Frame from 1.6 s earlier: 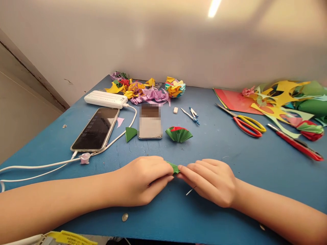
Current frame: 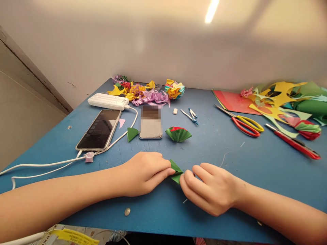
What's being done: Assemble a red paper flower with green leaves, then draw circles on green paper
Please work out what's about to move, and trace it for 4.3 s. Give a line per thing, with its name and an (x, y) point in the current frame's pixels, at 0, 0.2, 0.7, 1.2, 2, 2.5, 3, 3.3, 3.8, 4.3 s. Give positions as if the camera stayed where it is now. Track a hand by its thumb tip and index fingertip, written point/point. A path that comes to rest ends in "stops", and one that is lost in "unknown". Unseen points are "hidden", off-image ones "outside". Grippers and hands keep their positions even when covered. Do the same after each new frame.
folded green paper leaf: (176, 171) (174, 170) (173, 168) (172, 167) (172, 165) (176, 168) (174, 165) (174, 164) (178, 161) (177, 163)
thin white wire: (223, 162) (219, 161) (218, 156) hidden hidden hidden hidden hidden hidden hidden
left hand: (172, 171)/(164, 178) (167, 164)/(166, 165) (175, 189)/(166, 182) (176, 187)/(165, 190) (173, 179)/(170, 181) (172, 178)/(170, 177) (169, 174)/(163, 178) (170, 177)/(170, 179) (170, 175)/(172, 174) (171, 172)/(174, 171)
right hand: (187, 188)/(184, 180) (186, 188)/(182, 180) (183, 178)/(184, 177) (178, 184)/(186, 182) (177, 182)/(186, 180) (187, 176)/(184, 175) (180, 179)/(185, 177) (183, 177)/(183, 174) (188, 179)/(182, 174) (184, 171)/(180, 167)

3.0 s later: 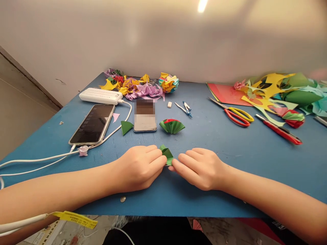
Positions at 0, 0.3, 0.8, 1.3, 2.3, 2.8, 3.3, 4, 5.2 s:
folded green paper leaf: (167, 155) (167, 154) (170, 151) (170, 153) (172, 148) (176, 160) (164, 155) (169, 162) (167, 155)
thin white wire: hidden hidden hidden hidden (176, 156) (181, 169) (188, 186) (221, 152) hidden
left hand: (162, 163)/(157, 168) (162, 166)/(163, 168) (163, 164)/(165, 163) (164, 161)/(167, 160) (172, 169)/(178, 136) (174, 173)/(179, 145) (168, 166)/(175, 141) (172, 169)/(180, 156) (164, 163)/(166, 163)
right hand: (173, 167)/(178, 165) (175, 165)/(175, 163) (180, 167)/(174, 162) (177, 160)/(173, 157) (183, 159)/(181, 159) (183, 166)/(181, 165) (184, 176)/(184, 167) (171, 177)/(181, 165) (181, 168)/(177, 163)

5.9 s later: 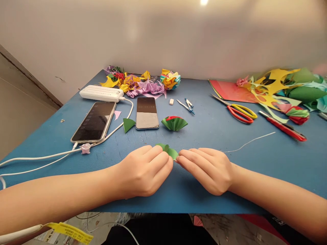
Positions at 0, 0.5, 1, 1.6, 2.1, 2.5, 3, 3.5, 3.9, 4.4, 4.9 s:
folded green paper leaf: (169, 151) (168, 149) (169, 151) (166, 149) (165, 148) (165, 148) (173, 158) (163, 149) (166, 151) (165, 151) (171, 156)
thin white wire: (230, 152) (219, 150) (224, 151) (218, 154) (219, 154) (221, 157) (224, 160) (227, 163) (233, 162) (228, 163) (229, 163)
left hand: (170, 166)/(168, 163) (168, 163)/(168, 160) (168, 164)/(164, 164) (169, 169)/(170, 162) (170, 172)/(173, 164) (168, 168)/(171, 164) (168, 164)/(170, 166) (171, 175)/(170, 166) (171, 176)/(173, 167) (173, 175)/(173, 166) (171, 169)/(172, 162)
right hand: (186, 167)/(180, 160) (186, 168)/(178, 159) (184, 167)/(179, 162) (182, 168)/(177, 161) (184, 167)/(178, 164) (185, 178)/(176, 164) (181, 179)/(175, 165) (179, 175)/(174, 163) (187, 175)/(179, 164) (181, 172)/(177, 162) (184, 168)/(180, 166)

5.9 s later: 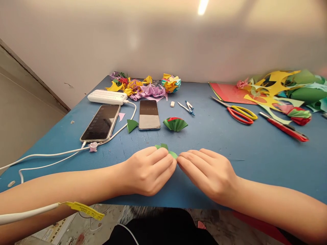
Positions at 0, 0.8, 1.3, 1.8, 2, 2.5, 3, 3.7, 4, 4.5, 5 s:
folded green paper leaf: (167, 150) (166, 150) (172, 155) (166, 149) (165, 149) (167, 151) (168, 149) (171, 150) (172, 148) stops
thin white wire: (231, 160) (223, 158) (205, 148) (206, 147) (206, 149) (211, 149) (225, 164) (210, 152) (212, 153) (212, 152) (212, 150)
left hand: (172, 171)/(175, 164) (173, 172)/(173, 164) (173, 167)/(171, 162) (171, 173)/(173, 165) (171, 173)/(171, 165) (171, 172)/(171, 165) (171, 171)/(169, 163) (171, 169)/(171, 162) (170, 164)/(170, 157) (169, 169)/(169, 160) (167, 158)/(169, 157)
right hand: (184, 162)/(183, 166) (184, 165)/(183, 167) (181, 164)/(178, 161) (183, 167)/(178, 162) (181, 168)/(178, 160) (181, 170)/(177, 160) (181, 171)/(178, 160) (181, 166)/(178, 158) (182, 168)/(179, 159) (182, 166)/(179, 158) (182, 165)/(180, 157)

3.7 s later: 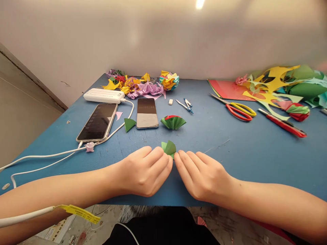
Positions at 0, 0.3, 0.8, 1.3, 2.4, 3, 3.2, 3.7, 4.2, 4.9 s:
folded green paper leaf: (169, 148) (169, 147) (170, 146) (172, 146) (173, 145) (171, 147) (170, 145) (171, 148) (166, 140) (170, 144)
thin white wire: (208, 150) (210, 151) (210, 150) (210, 148) (218, 147) (229, 153) (241, 166) (240, 164) hidden hidden
left hand: (169, 168)/(169, 161) (168, 163)/(168, 156) (167, 169)/(166, 159) (164, 157)/(166, 156) (159, 147)/(158, 151) (170, 147)/(166, 147) (169, 144)/(165, 145) (166, 151)/(167, 152) (162, 156)/(168, 151) (165, 153)/(165, 153)
right hand: (179, 164)/(176, 156) (180, 167)/(177, 158) (180, 165)/(177, 156) (180, 164)/(178, 155) (183, 162)/(179, 151) (180, 163)/(176, 153) (179, 164)/(176, 154) (179, 163)/(177, 155) (188, 149)/(185, 145) (179, 160)/(174, 156)

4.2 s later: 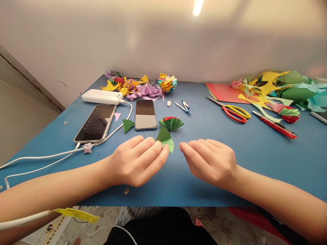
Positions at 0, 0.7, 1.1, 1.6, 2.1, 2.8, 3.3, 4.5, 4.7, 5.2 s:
folded green paper leaf: (165, 140) (169, 145) (165, 144) (165, 146) (165, 146) (165, 148) (166, 147) (168, 149) (168, 150) (166, 147)
thin white wire: hidden hidden (233, 144) (221, 146) (227, 159) (226, 156) (228, 159) (230, 165) (230, 166) (224, 159)
left hand: (160, 156)/(167, 151) (163, 154)/(163, 153) (162, 155)/(162, 154) (161, 156)/(160, 160) (166, 161)/(165, 159) (164, 160)/(166, 158) (166, 161)/(170, 157) (167, 166)/(166, 161) (168, 166)/(166, 162) (168, 169)/(169, 161)
right hand: (186, 149)/(183, 145) (177, 160)/(172, 156) (178, 156)/(174, 152) (178, 157)/(175, 153) (179, 160)/(175, 157) (178, 159)/(176, 155) (181, 163)/(176, 158) (176, 165)/(175, 160) (179, 166)/(176, 162) (180, 165)/(179, 164)

